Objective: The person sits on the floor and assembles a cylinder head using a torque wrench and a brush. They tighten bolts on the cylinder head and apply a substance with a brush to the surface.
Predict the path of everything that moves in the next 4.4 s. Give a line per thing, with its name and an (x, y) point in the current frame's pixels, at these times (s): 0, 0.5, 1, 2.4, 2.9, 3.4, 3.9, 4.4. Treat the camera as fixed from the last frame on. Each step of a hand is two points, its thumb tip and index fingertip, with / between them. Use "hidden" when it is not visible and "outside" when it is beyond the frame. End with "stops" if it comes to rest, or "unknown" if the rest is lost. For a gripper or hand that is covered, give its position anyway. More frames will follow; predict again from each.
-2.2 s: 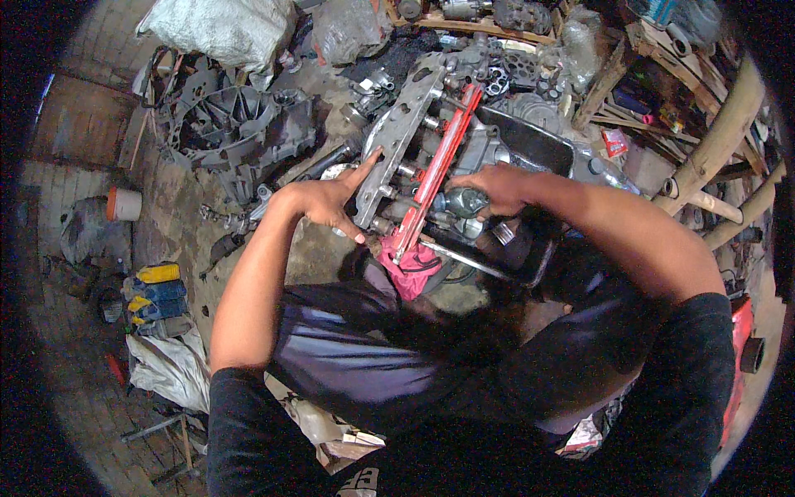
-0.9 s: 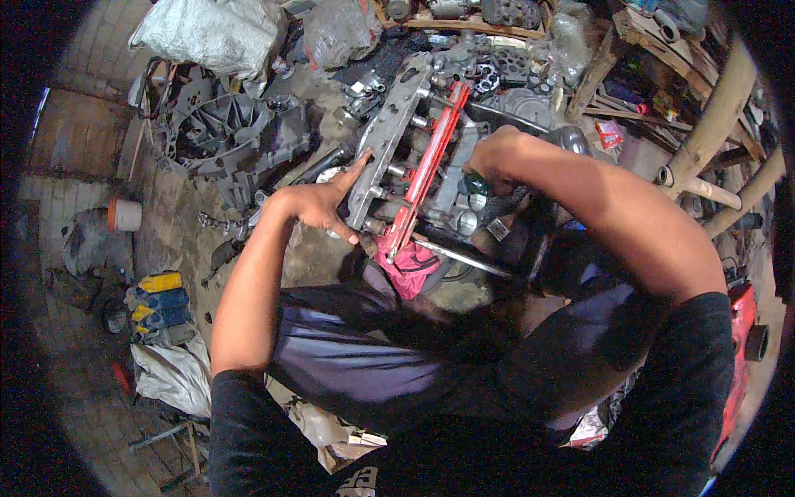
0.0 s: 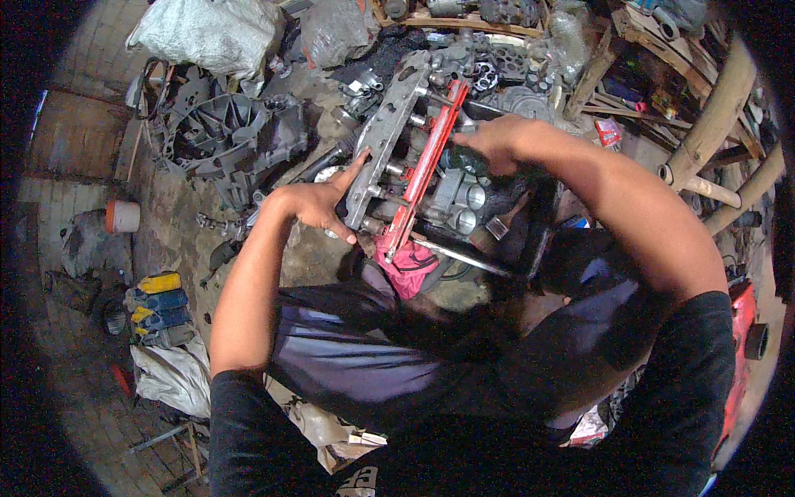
dark green plastic bottle: (487, 159) (514, 148) (486, 139) (487, 107) (487, 108) (503, 88) (479, 124) (478, 145)
right hand: (502, 168)/(466, 145) (515, 165)/(485, 126) (514, 147)/(469, 114) (500, 112)/(453, 85) (495, 108)/(478, 92) (500, 85)/(496, 76) (505, 131)/(450, 106) (494, 151)/(440, 125)

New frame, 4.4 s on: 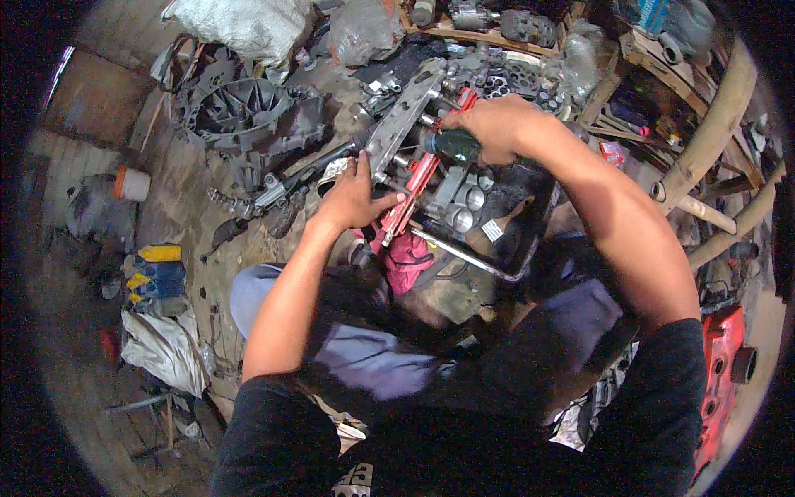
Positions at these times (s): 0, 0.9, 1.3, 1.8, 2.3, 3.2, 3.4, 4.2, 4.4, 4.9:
dark green plastic bottle: (478, 147) (463, 141) (468, 147) (479, 151) (485, 157) (484, 152) (482, 148) (499, 141) (503, 139) (503, 134)
left hand: (402, 202)/(356, 152) (382, 170)/(375, 156) (395, 189)/(383, 153) (383, 219)/(370, 181) (399, 228)/(402, 185) (437, 233)/(418, 168) (442, 232)/(416, 170) (459, 212)/(423, 157) (466, 198)/(433, 137) (471, 182)/(436, 125)
right hand: (492, 152)/(446, 125) (481, 144)/(440, 119) (489, 152)/(444, 127) (504, 153)/(458, 131) (507, 158)/(459, 142) (502, 148)/(458, 134) (488, 141)/(457, 132) (512, 136)/(476, 121) (520, 138)/(487, 119) (525, 141)/(488, 113)

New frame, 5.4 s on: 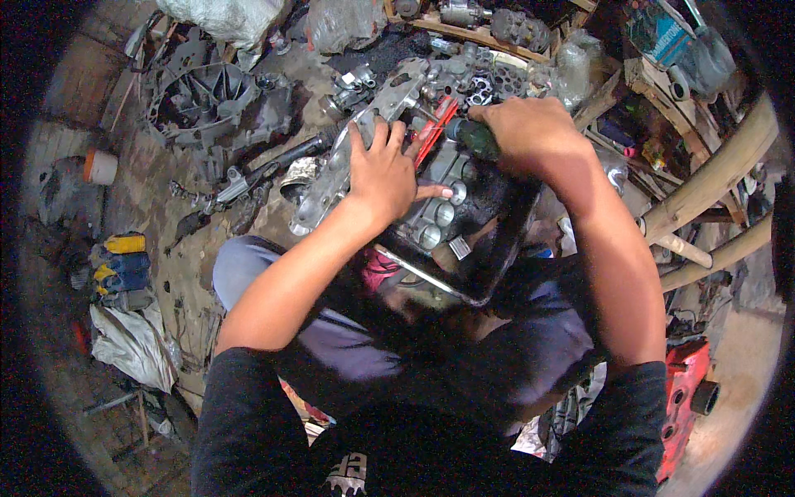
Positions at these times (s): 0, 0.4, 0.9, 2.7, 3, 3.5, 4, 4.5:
dark green plastic bottle: (491, 144) (487, 142) (494, 147) (496, 125) (497, 125) (503, 130) (485, 143) (490, 147)
left hand: (447, 194)/(420, 131) (454, 182)/(431, 123) (453, 184)/(425, 125) (469, 157)/(443, 99) (470, 156)/(447, 98) (433, 187)/(434, 121) (440, 187)/(429, 123) (445, 191)/(423, 127)
right hand: (508, 146)/(481, 117) (508, 151)/(479, 119) (510, 151)/(485, 119) (512, 134)/(491, 102) (509, 135)/(491, 104) (515, 140)/(494, 103) (498, 156)/(473, 117) (500, 159)/(477, 121)

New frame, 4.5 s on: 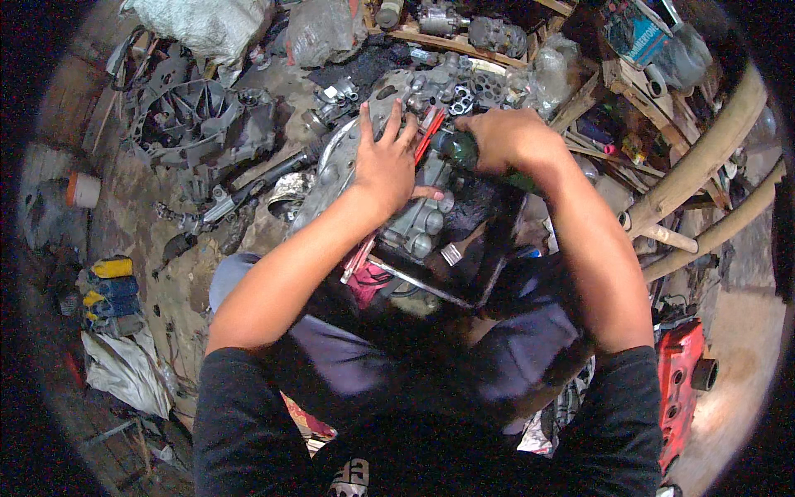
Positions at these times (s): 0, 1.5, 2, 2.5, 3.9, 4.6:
metal intake manifold with red fuel rail: (384, 178) (374, 193) (368, 195) (389, 181) (399, 184) (387, 183)
dark green plastic bottle: (478, 154) (444, 205) (454, 204) (502, 168) (498, 199) (498, 199)
left hand: (437, 199)/(412, 138) (347, 263)/(368, 235) (322, 273)/(325, 250) (379, 258)/(378, 227) (359, 192)/(353, 180) (360, 263)/(341, 188)
right hand: (490, 165)/(466, 129) (452, 221)/(408, 189) (465, 218)/(418, 169) (483, 178)/(509, 136) (474, 206)/(474, 187) (467, 247)/(455, 232)

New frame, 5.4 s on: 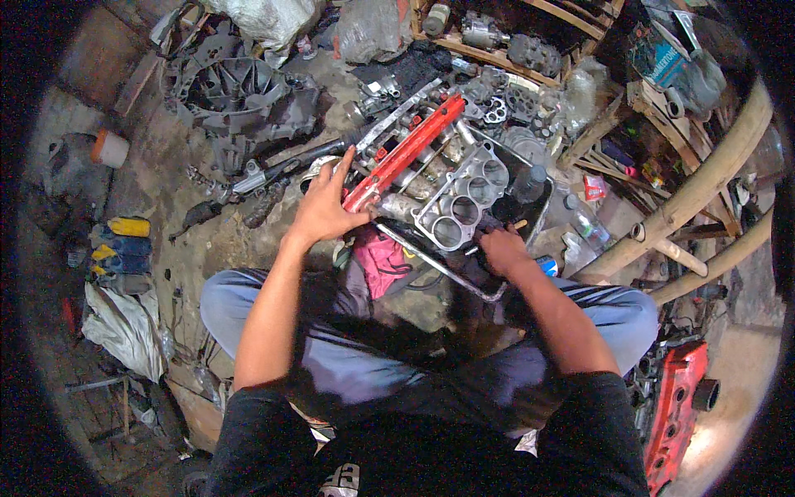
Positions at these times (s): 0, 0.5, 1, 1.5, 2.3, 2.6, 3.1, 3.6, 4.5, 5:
metal intake manifold with red fuel rail: (422, 168) (415, 171) (414, 166) (414, 167) (412, 166) (411, 170) (415, 170) (413, 169) (405, 168) (416, 173)
dark green plastic bottle: (523, 193) (523, 193) (523, 193) (523, 193) (523, 193) (523, 193) (524, 191) (606, 237) (558, 238) hidden
left hand: (365, 217)/(348, 145) (362, 218)/(324, 164) (354, 215)/(326, 157) (360, 213)/(328, 156) (367, 211)/(319, 191) (366, 215)/(321, 196) (352, 216)/(359, 214) (357, 218)/(367, 209) (361, 214)/(363, 211) (376, 204)/(382, 207)
right hand: (491, 253)/(484, 243) (484, 243)/(486, 225) (544, 171)/(548, 140) (542, 205)/(542, 149) (503, 150)/(498, 143) (548, 185)/(514, 159) (528, 195)/(516, 166) (627, 221)/(636, 214) (562, 238)/(573, 223) (554, 209)/(549, 184)

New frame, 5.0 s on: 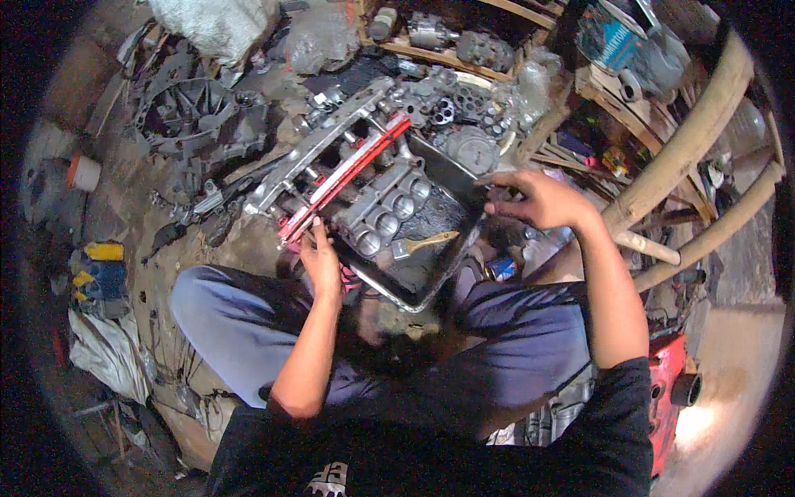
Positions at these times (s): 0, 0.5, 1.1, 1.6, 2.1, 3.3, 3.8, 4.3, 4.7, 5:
metal intake manifold with red fuel rail: (352, 184) (351, 177) (344, 182) (355, 187) (365, 201) stops
wooden-handled paintbrush: (420, 244) (420, 244) (420, 244) hidden hidden hidden hidden hidden (410, 288) (451, 251)
left hand: (312, 219)/(322, 220) (293, 216)/(328, 226) (276, 201)/(305, 223) (284, 199)/(306, 223) (290, 201)/(309, 222) (294, 208)/(320, 221) (283, 214)/(321, 225) (297, 220)/(335, 236) (387, 276)/(382, 257) (405, 297)/(406, 255)
right hand: (489, 212)/(486, 184) (394, 128)/(404, 111) (374, 114)/(385, 114) (399, 109)/(410, 114) (419, 124)/(420, 134) (430, 289)/(439, 269) (419, 292)/(438, 274) (422, 299)/(424, 283) (429, 291)/(423, 284) (489, 259)/(481, 240)

